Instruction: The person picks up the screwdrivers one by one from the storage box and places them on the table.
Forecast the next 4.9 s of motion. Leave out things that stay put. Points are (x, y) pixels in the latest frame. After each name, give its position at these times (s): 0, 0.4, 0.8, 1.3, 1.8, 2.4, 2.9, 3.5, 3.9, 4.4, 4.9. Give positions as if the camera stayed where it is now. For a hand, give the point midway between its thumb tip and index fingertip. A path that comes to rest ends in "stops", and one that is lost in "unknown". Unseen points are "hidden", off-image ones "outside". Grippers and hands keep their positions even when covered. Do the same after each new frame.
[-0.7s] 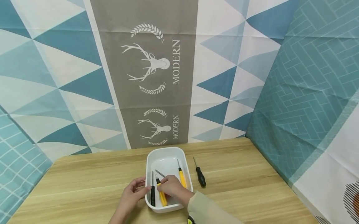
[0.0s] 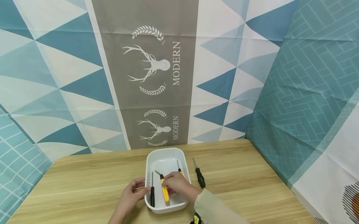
yellow screwdriver with black collar: (163, 185) (165, 183) (166, 181) (168, 179) (172, 177) (176, 174) (182, 172) (188, 170) (193, 169) (200, 170) (207, 171)
right hand: (159, 185) (160, 184) (162, 181) (163, 180) (167, 178) (172, 175) (177, 172) (184, 169) (189, 168) (197, 171) (203, 171)

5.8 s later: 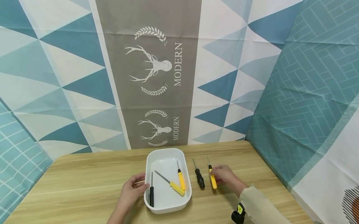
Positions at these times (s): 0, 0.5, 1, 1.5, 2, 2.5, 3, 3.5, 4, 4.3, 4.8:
right hand: (209, 175) (210, 176) (210, 177) (208, 178) (207, 179) (206, 179) (207, 179) (211, 176) (209, 170) (205, 170) (195, 171)

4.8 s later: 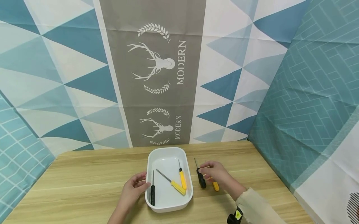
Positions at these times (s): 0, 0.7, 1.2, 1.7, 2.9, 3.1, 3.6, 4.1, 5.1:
right hand: (197, 171) (188, 173) (184, 173) (180, 175) (170, 179) (168, 180) (164, 183) (159, 185) (154, 188)

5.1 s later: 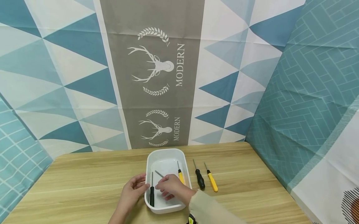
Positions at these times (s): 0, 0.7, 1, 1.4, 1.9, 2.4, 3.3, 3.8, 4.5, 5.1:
right hand: (153, 189) (149, 191) (148, 191) (147, 192) (147, 193) (147, 194) (149, 193) (151, 192) (151, 191) (150, 189)

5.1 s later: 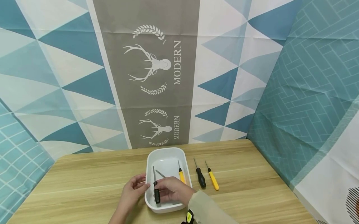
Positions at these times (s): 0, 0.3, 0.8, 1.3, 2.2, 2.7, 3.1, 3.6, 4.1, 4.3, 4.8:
black-handled screwdriver: (156, 186) (157, 186) (158, 184) (162, 180) (169, 177) (172, 175) (177, 173) (182, 170) (185, 168) (187, 168) (190, 167)
right hand: (150, 189) (151, 187) (152, 185) (156, 181) (165, 178) (167, 176) (173, 173) (178, 170) (181, 169) (182, 168) (186, 167)

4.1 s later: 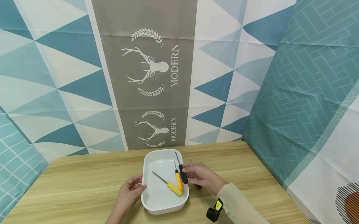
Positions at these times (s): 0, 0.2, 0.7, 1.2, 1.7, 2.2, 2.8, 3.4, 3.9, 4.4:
black-handled screwdriver: (182, 169) (184, 169) (187, 168) (192, 167) (195, 167) (201, 168) (208, 169) (211, 171) (213, 172) (214, 173)
right hand: (178, 170) (179, 169) (183, 168) (188, 167) (192, 167) (199, 167) (205, 169) (208, 171) (210, 172) (212, 173)

